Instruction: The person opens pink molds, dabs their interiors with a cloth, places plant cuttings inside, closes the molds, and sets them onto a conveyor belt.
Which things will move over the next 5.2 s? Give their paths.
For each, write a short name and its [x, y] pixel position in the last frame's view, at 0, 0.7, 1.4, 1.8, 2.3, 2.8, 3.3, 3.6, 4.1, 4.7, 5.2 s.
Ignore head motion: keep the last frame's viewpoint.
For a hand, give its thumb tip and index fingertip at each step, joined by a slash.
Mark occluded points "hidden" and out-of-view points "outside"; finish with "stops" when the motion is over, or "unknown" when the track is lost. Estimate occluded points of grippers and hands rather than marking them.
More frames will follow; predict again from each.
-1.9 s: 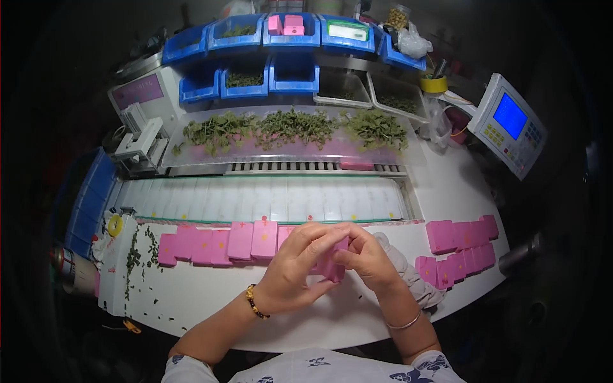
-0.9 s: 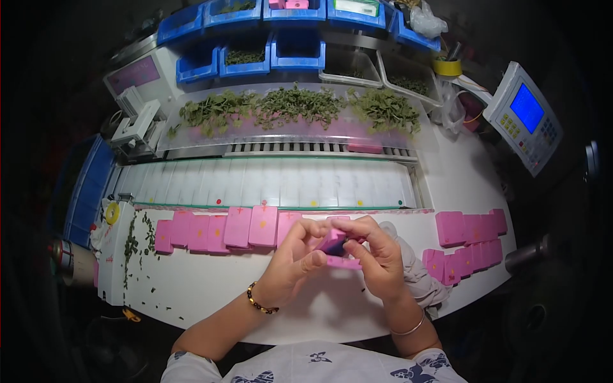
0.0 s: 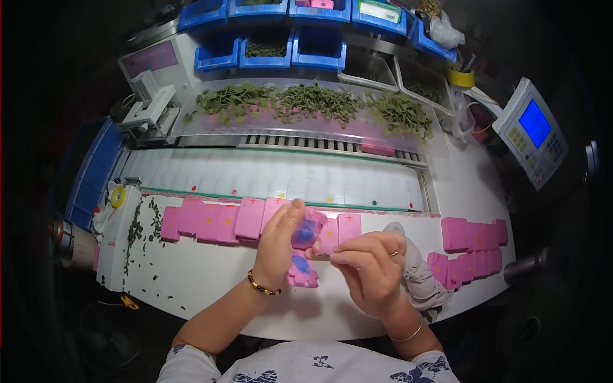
pink rubber mold: [305, 249] [333, 287] [427, 126] [428, 211] [370, 259] [419, 255] [361, 228] [421, 255] [403, 239] [236, 165] [194, 157]
pink rubber mold: [275, 213] [275, 213] [275, 213] [275, 213] [275, 213] [275, 213] [275, 213] [275, 213] [275, 213] [275, 213] [304, 212]
bundled gray cloth: [420, 274] [420, 274] [420, 274] [417, 261] [436, 233] [400, 282] [431, 251] [432, 261] stops
left hand: [294, 200]/[308, 222] [343, 259]/[345, 260] [406, 107]/[403, 120] [375, 162]/[382, 186] [328, 211]/[352, 223] [340, 227]/[351, 203] [311, 190]/[324, 202] [355, 252]/[344, 238] [354, 254]/[341, 232] [244, 175]/[231, 166] [275, 179]/[286, 179]
right hand: [337, 259]/[340, 257] [347, 266]/[357, 258] [382, 277]/[383, 267] [398, 278]/[407, 238] [438, 244]/[449, 202] [368, 297]/[351, 272] [422, 253]/[412, 228] [362, 270]/[368, 233] [361, 240]/[374, 227] [300, 243]/[308, 195] [303, 240]/[315, 180]

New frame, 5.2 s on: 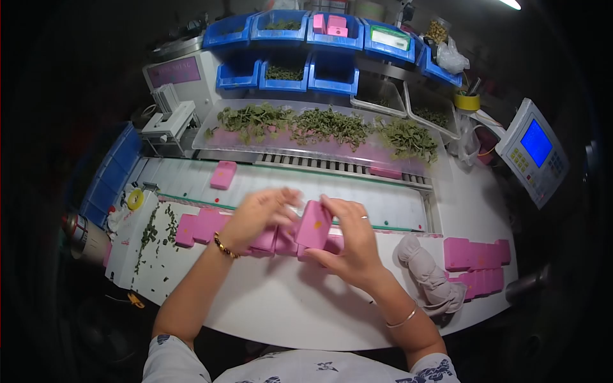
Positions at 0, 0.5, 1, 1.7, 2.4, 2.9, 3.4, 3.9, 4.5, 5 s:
pink rubber mold: [314, 226] [351, 235] [350, 223] [327, 260] [332, 276] [342, 272] [409, 147] [370, 240] [366, 274] [342, 225]
bundled gray cloth: [429, 278] [429, 278] [429, 278] [429, 278] [429, 278] [429, 278] [429, 278] [428, 278] [409, 275] [429, 273]
small green sprig: hidden hidden [335, 225] [329, 249] [347, 239] [352, 238] [400, 94] hidden hidden hidden
left hand: [289, 195]/[299, 196] [350, 265]/[360, 212] [344, 244]/[335, 203] [319, 216]/[331, 234] [347, 248]/[353, 248] [350, 249]/[353, 246] [416, 122]/[413, 135] [360, 201]/[370, 220] [348, 227]/[367, 230] [301, 197]/[321, 199]
right hand: [312, 252]/[325, 198] [337, 255]/[356, 224] [370, 226]/[370, 204] [336, 257]/[339, 244] [353, 257]/[359, 253] [376, 262]/[377, 266] [384, 281]/[384, 273] [412, 288]/[416, 238] [384, 293]/[371, 267] [400, 280]/[391, 255]

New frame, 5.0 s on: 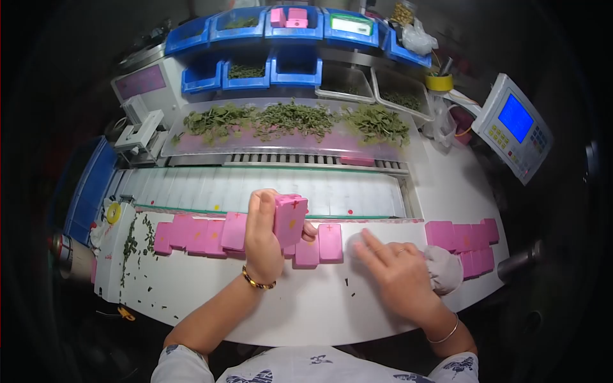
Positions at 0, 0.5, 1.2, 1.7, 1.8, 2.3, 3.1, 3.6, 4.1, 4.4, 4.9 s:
pink rubber mold: [290, 220] [326, 247] [265, 202] [221, 174] [210, 174] [139, 175] stops
pink rubber mold: [330, 242] [330, 242] [330, 242] [329, 243] [333, 240] [329, 228] [326, 225] [299, 253] [297, 248] [309, 277] [323, 276]
small green sprig: hidden hidden hidden hidden hidden hidden hidden [304, 232] [317, 248] [339, 228] [340, 249]
left hand: [261, 195]/[284, 195] [327, 252]/[315, 239] [283, 217]/[269, 199] [227, 181]/[215, 173] [241, 180]/[229, 169] [335, 256]/[333, 204] [327, 250]/[313, 209] [291, 208]/[312, 228] [282, 205]/[300, 225] [320, 228]/[333, 240] [332, 255]/[332, 254]
right hand: [378, 270]/[364, 246] [334, 279]/[338, 238] [321, 250]/[327, 215] [330, 264]/[325, 222] [333, 260]/[332, 216] [321, 255]/[336, 201] [341, 227]/[339, 196] [301, 266]/[318, 202] [325, 249]/[328, 237] [344, 240]/[349, 236] [342, 259]/[347, 255]

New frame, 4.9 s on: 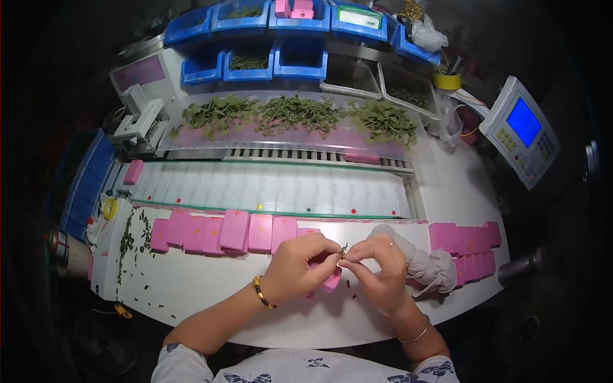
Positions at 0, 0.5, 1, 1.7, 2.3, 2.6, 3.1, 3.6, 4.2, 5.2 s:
pink rubber mold: [326, 280] [327, 233] [357, 222] [330, 272] [291, 225] [297, 236] [320, 258] [311, 279] [276, 217] [132, 172]
pink rubber mold: [308, 234] [308, 234] [308, 234] [308, 234] [308, 234] [308, 234] [308, 234] [308, 234] [308, 234] [324, 228]
bundled gray cloth: [420, 261] [420, 261] [420, 257] [385, 274] [402, 265] [411, 260] [415, 265] stops
left hand: [335, 257]/[335, 257] [355, 221]/[348, 224] [355, 182]/[363, 202] [320, 218]/[340, 222] [275, 197]/[283, 198] [302, 207]/[299, 217] [318, 264]/[314, 244] [319, 289]/[314, 270] [279, 240]/[278, 209] [333, 254]/[330, 203]
right hand: [345, 262]/[351, 259] [369, 269]/[371, 261] [399, 264]/[400, 234] [354, 290]/[332, 269] [371, 285]/[354, 262] [372, 264]/[369, 234] [327, 265]/[333, 252] [331, 289]/[341, 269] [316, 247]/[325, 212] [320, 260]/[332, 211]

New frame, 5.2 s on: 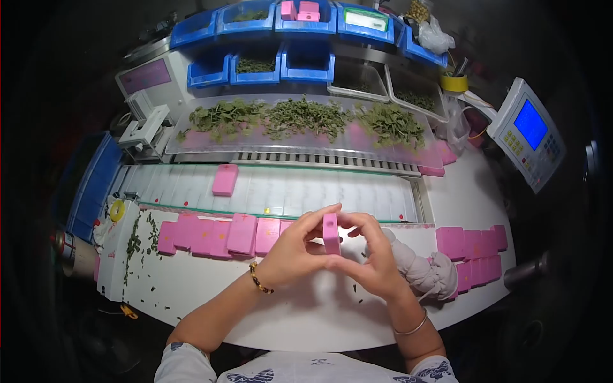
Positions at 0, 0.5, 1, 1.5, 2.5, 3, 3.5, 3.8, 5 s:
pink rubber mold: [331, 234] [335, 225] [301, 247] [316, 260] [323, 279] [348, 191] [356, 222] [334, 256] [292, 231]
small green sprig: hidden [316, 229] [305, 225] [319, 251] [343, 249] hidden hidden hidden hidden
left hand: [339, 259]/[337, 208] [335, 252]/[326, 203] [290, 204]/[311, 216] [313, 220]/[318, 240] [335, 259]/[338, 257] [368, 177]/[369, 180] [357, 180]/[368, 201] [328, 211]/[349, 230] [284, 197]/[300, 213]
right hand: [327, 265]/[339, 217] [361, 229]/[359, 204] [306, 287]/[303, 272] [329, 254]/[336, 248] [346, 259]/[355, 257] [364, 276]/[368, 272] [401, 264]/[407, 232] [396, 277]/[389, 239] [400, 275]/[390, 249]

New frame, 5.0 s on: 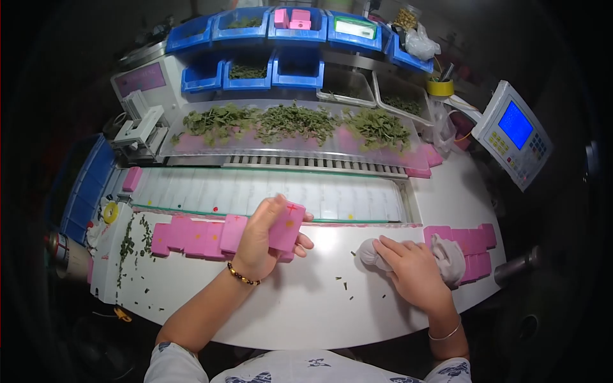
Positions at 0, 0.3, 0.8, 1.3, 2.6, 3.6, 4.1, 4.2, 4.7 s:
pink rubber mold: [285, 227] [321, 252] [310, 236] [216, 181] stops
pink rubber mold: [284, 253] [284, 253] [284, 253] [284, 253] [322, 218] [293, 241] [301, 272] stops
small green sprig: hidden hidden hidden hidden [303, 225] [309, 244] [320, 233] [322, 236] [334, 259]
left hand: [277, 196]/[291, 213] [320, 244]/[312, 238] [319, 257]/[305, 235] [224, 190]/[212, 179] [321, 245]/[312, 207] [276, 200]/[296, 222] [315, 238]/[323, 242] [318, 242]/[324, 244] [325, 263]/[320, 268]
right hand: [390, 271]/[379, 246] [333, 268]/[334, 240] [315, 244]/[323, 231] [289, 266]/[291, 223] [344, 220]/[344, 192] [317, 249]/[327, 245] [319, 250]/[330, 248] [320, 252]/[332, 249] [362, 270]/[367, 276]

